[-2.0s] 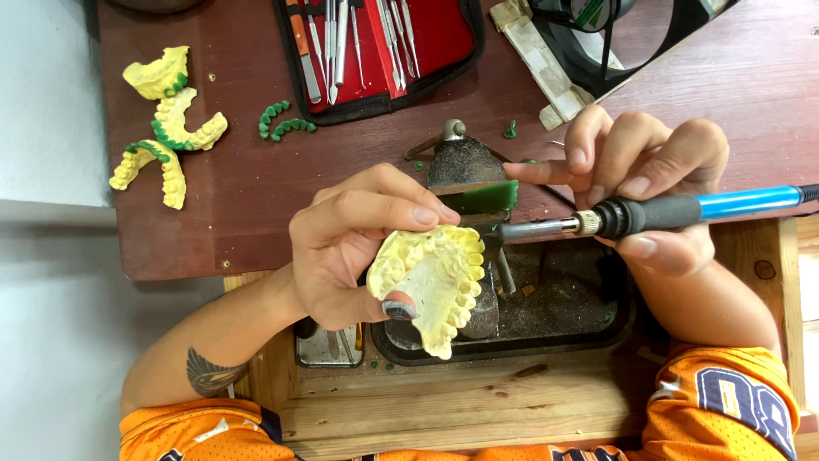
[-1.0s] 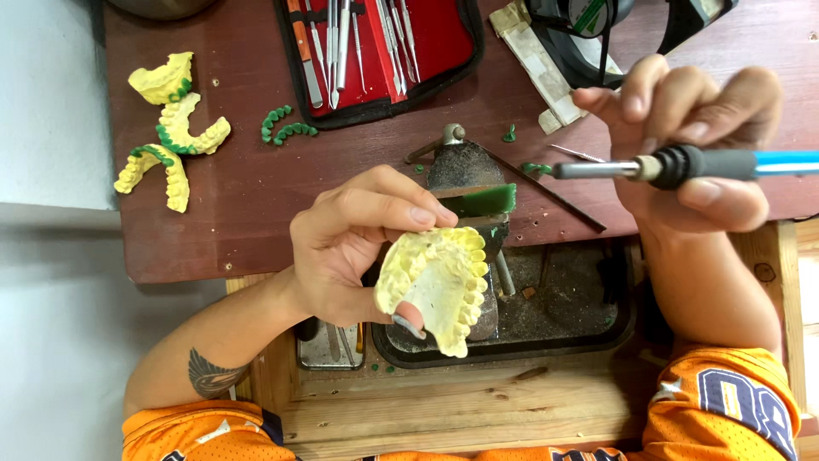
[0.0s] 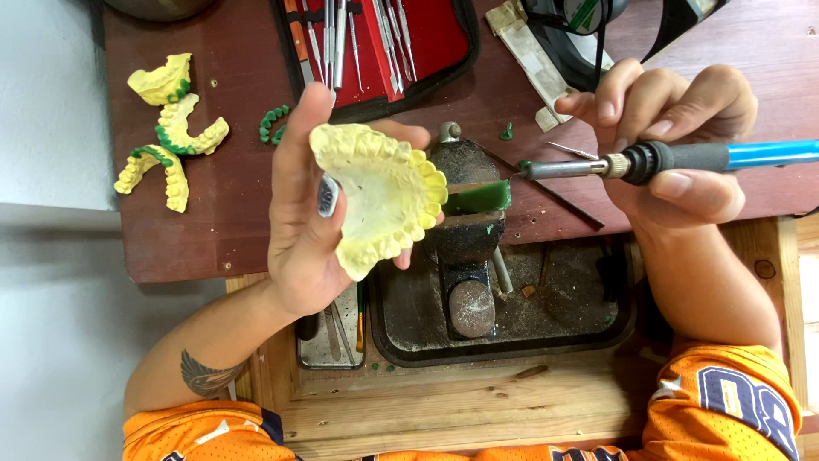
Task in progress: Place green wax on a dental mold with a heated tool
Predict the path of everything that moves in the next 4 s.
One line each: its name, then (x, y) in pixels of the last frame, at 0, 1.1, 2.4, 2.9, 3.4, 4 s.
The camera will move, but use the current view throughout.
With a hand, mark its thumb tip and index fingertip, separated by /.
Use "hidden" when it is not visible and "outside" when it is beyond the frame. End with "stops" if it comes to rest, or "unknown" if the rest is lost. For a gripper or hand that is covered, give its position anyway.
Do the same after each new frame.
yellow dental mold: (377, 196) (390, 216) (404, 195) (437, 244) (441, 248) (443, 251)
blue and black soldering iron: (694, 159) (692, 158) (703, 161) (651, 240) (644, 245) (645, 246)
left hand: (337, 200)/(313, 96) (344, 323)/(343, 118) (389, 265)/(378, 218) (380, 287)/(411, 261) (391, 281)/(417, 269) (404, 277)/(419, 273)
right hand: (663, 183)/(669, 136) (664, 183)/(665, 138) (676, 188)/(678, 139) (615, 272)/(631, 224) (605, 269)/(614, 229) (604, 269)/(614, 233)

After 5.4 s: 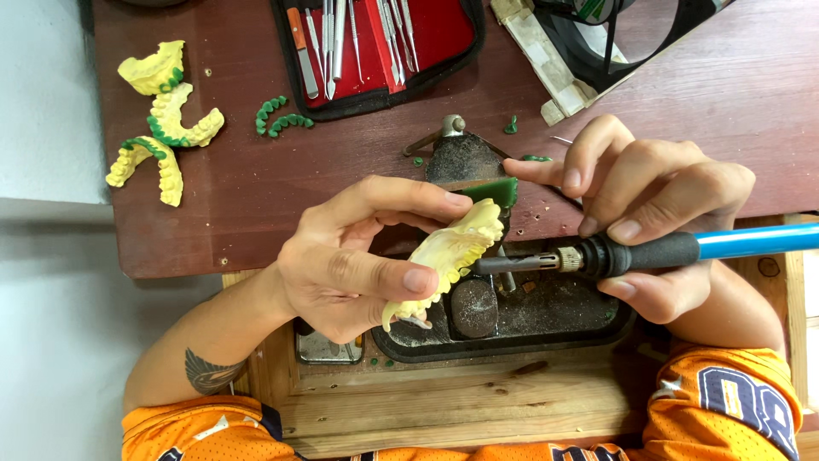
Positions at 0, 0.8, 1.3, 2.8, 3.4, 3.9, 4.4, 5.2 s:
yellow dental mold: (452, 255) (452, 255) (452, 255) (432, 224) (432, 217) (438, 227) stops
blue and black soldering iron: (660, 251) (661, 251) (660, 251) (719, 186) (712, 166) stops
left hand: (411, 281)/(428, 281) (411, 287)/(429, 281) (412, 289)/(429, 281) (378, 262)/(395, 203) (387, 268)/(393, 213) (388, 283)/(410, 246) (389, 288)/(414, 253) (390, 287)/(413, 253)
right hand: (615, 280)/(626, 240) (618, 280)/(627, 241) (615, 278)/(628, 240) (673, 211)/(700, 160) (676, 194)/(688, 141) stops

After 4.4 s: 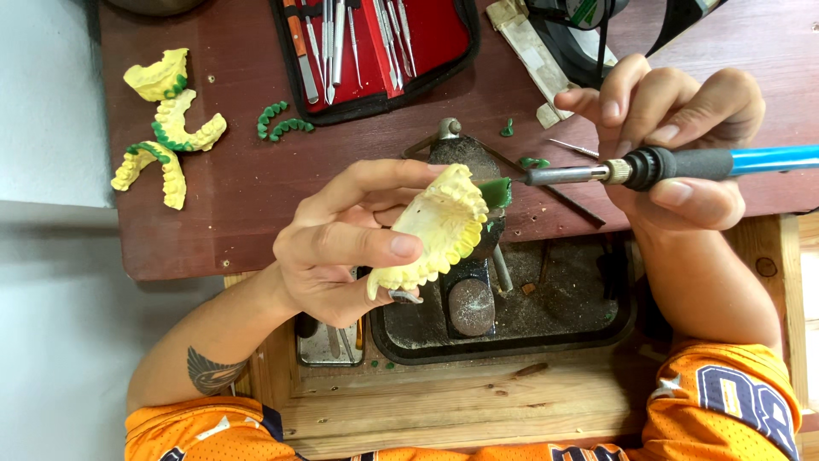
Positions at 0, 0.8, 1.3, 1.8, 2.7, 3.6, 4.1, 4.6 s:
blue and black soldering iron: (696, 164) (696, 164) (698, 188) (654, 241) stops
left hand: (387, 285)/(411, 251) (388, 284)/(410, 251) (383, 282)/(409, 241) (392, 280)/(415, 252) (400, 272)/(418, 257) (404, 271)/(420, 258) (406, 273)/(421, 259) (411, 267)/(419, 260)
right hand: (666, 190)/(675, 141) (667, 190)/(676, 142) (657, 218)/(674, 171) (612, 265)/(628, 226) (602, 266)/(632, 228) (606, 267)/(629, 232) stops

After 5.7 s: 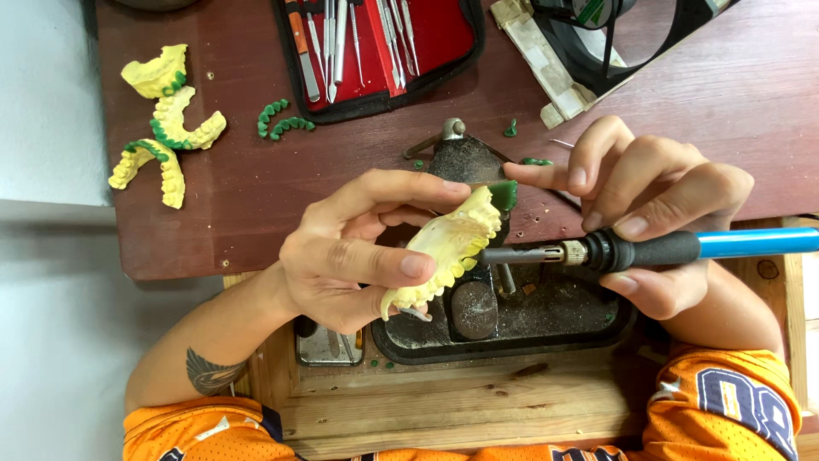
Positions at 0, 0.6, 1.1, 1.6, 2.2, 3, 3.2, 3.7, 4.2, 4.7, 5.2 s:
yellow dental mold: (449, 247) (449, 248) (439, 253) (408, 242) (396, 250) (412, 246) (421, 263) (445, 284) (448, 292) stops
blue and black soldering iron: (662, 248) (664, 248) (723, 210) (716, 166) (710, 164) (708, 161) (707, 162) (687, 218) (664, 239) (658, 236) (657, 236)
left hand: (416, 272)/(426, 265) (414, 282)/(427, 269) (401, 308)/(419, 281) (401, 309)/(300, 162) (383, 325)/(355, 148) (373, 257)/(382, 171) (390, 291)/(406, 208) (431, 331)/(406, 255) (445, 345)/(417, 257) stops
right hand: (619, 272)/(638, 233) (618, 272)/(634, 235) (679, 238)/(706, 184) (681, 193)/(694, 141) (675, 193)/(683, 141) (677, 189)/(683, 139) (677, 190)/(681, 140) (650, 249)/(666, 197) (619, 267)/(642, 222) (612, 262)/(632, 220) (612, 263)/(627, 220)

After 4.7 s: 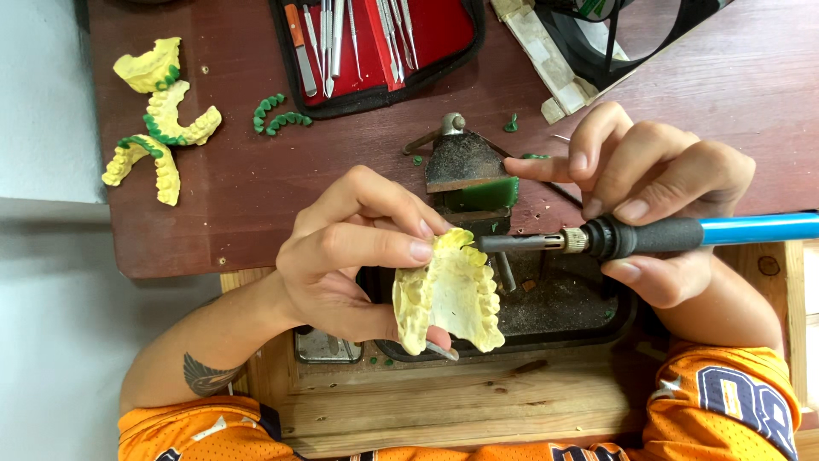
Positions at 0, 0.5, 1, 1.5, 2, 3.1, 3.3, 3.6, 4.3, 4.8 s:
blue and black soldering iron: (664, 234) (663, 234) (664, 233) (667, 232) (664, 232) (665, 233) (665, 232) (668, 233) (666, 231) (778, 171)
right hand: (616, 261)/(637, 217) (616, 262)/(632, 218) (616, 261)/(634, 215) (620, 259)/(637, 215) (621, 260)/(637, 214) (621, 261)/(638, 215) (621, 261)/(636, 216) (622, 259)/(640, 214) (617, 260)/(639, 213) (744, 204)/(768, 137)

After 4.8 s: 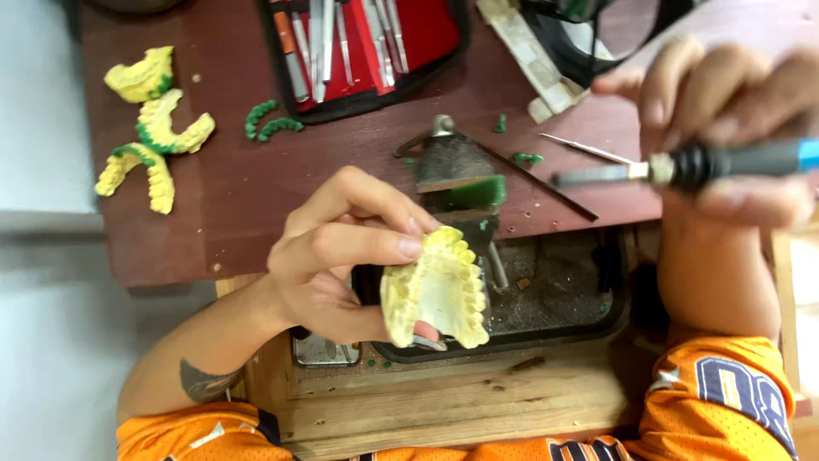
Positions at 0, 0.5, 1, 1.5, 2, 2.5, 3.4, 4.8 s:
blue and black soldering iron: (749, 160) outside outside (746, 320) (727, 321) (715, 320) (699, 284) (721, 273)
left hand: (434, 334)/(408, 252) (431, 325)/(410, 248) (429, 315)/(418, 241) (432, 314)/(412, 236) (431, 322)/(409, 242) stops
right hand: (720, 193)/(738, 129) outside (805, 237)/outside (681, 295)/(706, 282) (661, 292)/(686, 282) (650, 295)/(674, 284) (635, 275)/(662, 256) (653, 268)/(682, 249)

